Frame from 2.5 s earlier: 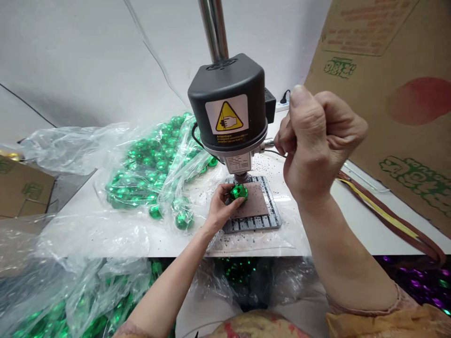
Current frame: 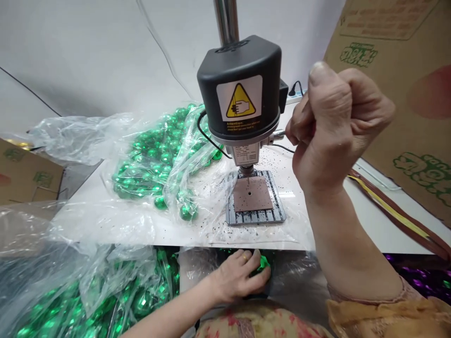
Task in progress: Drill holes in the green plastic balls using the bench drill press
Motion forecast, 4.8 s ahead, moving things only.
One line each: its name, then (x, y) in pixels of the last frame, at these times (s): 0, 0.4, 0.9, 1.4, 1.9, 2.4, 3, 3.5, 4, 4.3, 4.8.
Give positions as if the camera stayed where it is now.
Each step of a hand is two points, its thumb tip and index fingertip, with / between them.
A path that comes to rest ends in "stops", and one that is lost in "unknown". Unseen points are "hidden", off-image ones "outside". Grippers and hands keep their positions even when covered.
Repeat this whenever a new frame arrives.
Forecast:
shiny green plastic ball: (216, 154) (216, 154) (222, 162) (229, 171) (237, 181) (247, 185) (251, 188) (251, 188) (250, 188) (250, 189) (246, 202)
drill press feed lever: (286, 133) (284, 131) (284, 128) (286, 129) (291, 131) (293, 129) (290, 130) (287, 140) (287, 143) (286, 144) (288, 133)
left hand: (265, 286)/(271, 271) (220, 177)/(225, 174) unknown
right hand: (313, 73)/(311, 125) (315, 76)/(312, 133) (313, 76)/(311, 136) (316, 76)/(312, 135) (317, 78)/(311, 136) (330, 82)/(308, 135) (312, 76)/(309, 134) (312, 133)/(308, 173) (302, 150)/(315, 181) (298, 160)/(313, 185) (312, 73)/(312, 131)

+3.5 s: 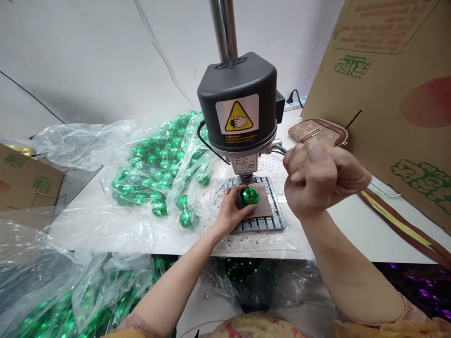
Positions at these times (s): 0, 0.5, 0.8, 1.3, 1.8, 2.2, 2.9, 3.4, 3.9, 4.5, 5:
shiny green plastic ball: (250, 196) (250, 196) (249, 197) (246, 211) hidden hidden hidden hidden hidden hidden hidden
shiny green plastic ball: (204, 178) (204, 178) (204, 178) (204, 178) (204, 178) (199, 176) (237, 193) (247, 192) (250, 194) stops
left hand: (255, 204)/(247, 187) (255, 204)/(246, 188) (255, 204)/(247, 188) (255, 219)/(246, 203) (249, 271)/(251, 255) (204, 180)/(210, 175) (235, 191)/(234, 179) (248, 198)/(242, 183) (251, 200)/(244, 184) (257, 205)/(247, 188) (256, 205)/(247, 188)
right hand: (308, 147)/(306, 183) (299, 162)/(313, 192) (295, 171)/(312, 196) (306, 93)/(307, 145) (308, 99)/(308, 151) (309, 102)/(307, 155) (312, 110)/(304, 159) (313, 111)/(305, 160) (309, 106)/(304, 157) (305, 97)/(306, 151) (308, 142)/(308, 181)

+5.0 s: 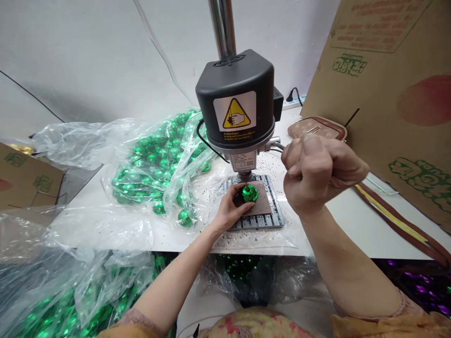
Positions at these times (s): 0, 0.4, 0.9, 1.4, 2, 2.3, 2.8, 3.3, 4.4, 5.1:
shiny green plastic ball: (249, 194) (249, 195) (249, 194) (240, 210) hidden hidden hidden hidden hidden hidden
shiny green plastic ball: (206, 167) (206, 167) (206, 167) (206, 167) (206, 167) (203, 168) (215, 168) (235, 193) (250, 194) (249, 194)
drill press feed lever: (283, 149) (282, 153) (281, 151) (279, 141) (279, 142) (278, 141) (281, 140) (283, 143) (285, 143) (283, 151)
left hand: (255, 203)/(246, 186) (255, 203)/(246, 186) (255, 203)/(246, 186) (250, 219)/(245, 205) (249, 269)/(256, 257) (211, 174)/(214, 169) (214, 161)/(218, 159) (240, 200)/(235, 183) (254, 202)/(246, 185) (255, 202)/(246, 185)
right hand: (304, 139)/(305, 178) (296, 155)/(307, 187) (299, 150)/(309, 185) (306, 84)/(302, 134) (307, 85)/(304, 137) (305, 88)/(303, 138) (305, 90)/(304, 143) (306, 89)/(306, 143) (308, 104)/(302, 156) (300, 148)/(304, 183)

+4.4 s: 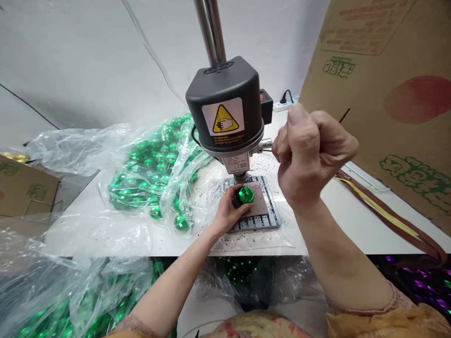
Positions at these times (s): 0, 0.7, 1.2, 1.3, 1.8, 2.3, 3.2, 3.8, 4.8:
shiny green plastic ball: (245, 195) (244, 196) (244, 196) (244, 196) (244, 232) hidden hidden hidden hidden
shiny green plastic ball: (193, 176) (193, 176) (193, 176) (193, 176) (193, 176) (193, 176) (208, 184) (236, 195) (247, 197)
drill press feed lever: (273, 146) (273, 152) (274, 155) (274, 156) (271, 145) (268, 146) (271, 146) (275, 146) (274, 145)
left hand: (251, 203)/(243, 186) (252, 203)/(243, 187) (252, 204)/(243, 187) (251, 204)/(243, 187) (258, 240)/(248, 220) (236, 250)/(243, 241) (213, 176)/(215, 170) (233, 189)/(233, 184) (249, 200)/(242, 188)
right hand: (292, 108)/(290, 157) (288, 150)/(295, 183) (283, 165)/(299, 191) (283, 170)/(299, 194) (285, 95)/(296, 141) (292, 100)/(294, 147) (290, 105)/(291, 152) (293, 108)/(286, 150) (293, 108)/(288, 150)

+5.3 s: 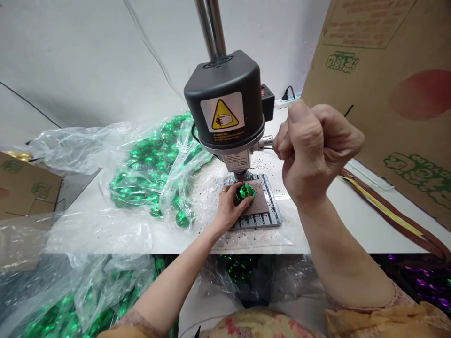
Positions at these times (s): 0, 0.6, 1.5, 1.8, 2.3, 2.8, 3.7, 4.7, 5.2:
shiny green plastic ball: (246, 193) (244, 193) (243, 195) (238, 205) hidden hidden hidden hidden hidden
shiny green plastic ball: (183, 219) (183, 219) (183, 219) (183, 219) (183, 219) (183, 219) hidden (173, 231) (198, 233)
drill press feed lever: (274, 143) (273, 148) (274, 154) (271, 143) (267, 142) (265, 143) (271, 148) (276, 156) (275, 153)
left hand: (250, 196)/(244, 184) (250, 196)/(245, 184) (250, 196)/(245, 185) (249, 207)/(240, 196) (236, 274)/(235, 265) unknown
right hand: (291, 108)/(289, 152) (294, 138)/(298, 176) (283, 165)/(300, 191) (285, 90)/(292, 139) (290, 93)/(294, 142) (293, 100)/(292, 146) (292, 104)/(292, 150) (291, 109)/(287, 152) (290, 108)/(286, 152)

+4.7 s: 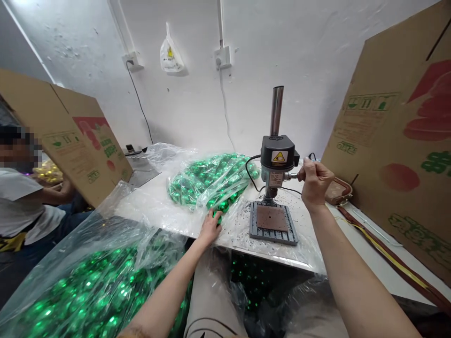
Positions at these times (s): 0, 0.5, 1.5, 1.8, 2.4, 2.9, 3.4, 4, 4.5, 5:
shiny green plastic ball: (217, 218) (248, 208) (268, 194) (270, 195) (274, 197) (274, 199) (273, 199) (273, 198) (273, 197) (274, 238)
drill press feed lever: (299, 176) (298, 174) (297, 170) (297, 170) (297, 169) (296, 167) (295, 170) (296, 173) (296, 175) (293, 167)
left hand: (219, 223)/(223, 213) (241, 202)/(245, 200) (266, 204)/(260, 198) (269, 208)/(265, 199) (273, 212)/(268, 204) (275, 216)/(270, 205) (275, 217)/(270, 205) (275, 218)/(270, 205) (275, 218)/(271, 205) (276, 268)/(281, 256)
right hand: (306, 157)/(304, 176) (306, 157)/(304, 176) (307, 160)/(305, 178) (307, 161)/(305, 179) (307, 161)/(305, 179) (304, 148)/(304, 165) (307, 162)/(304, 180) (304, 174)/(309, 191) (303, 177)/(310, 194) (307, 152)/(308, 170)

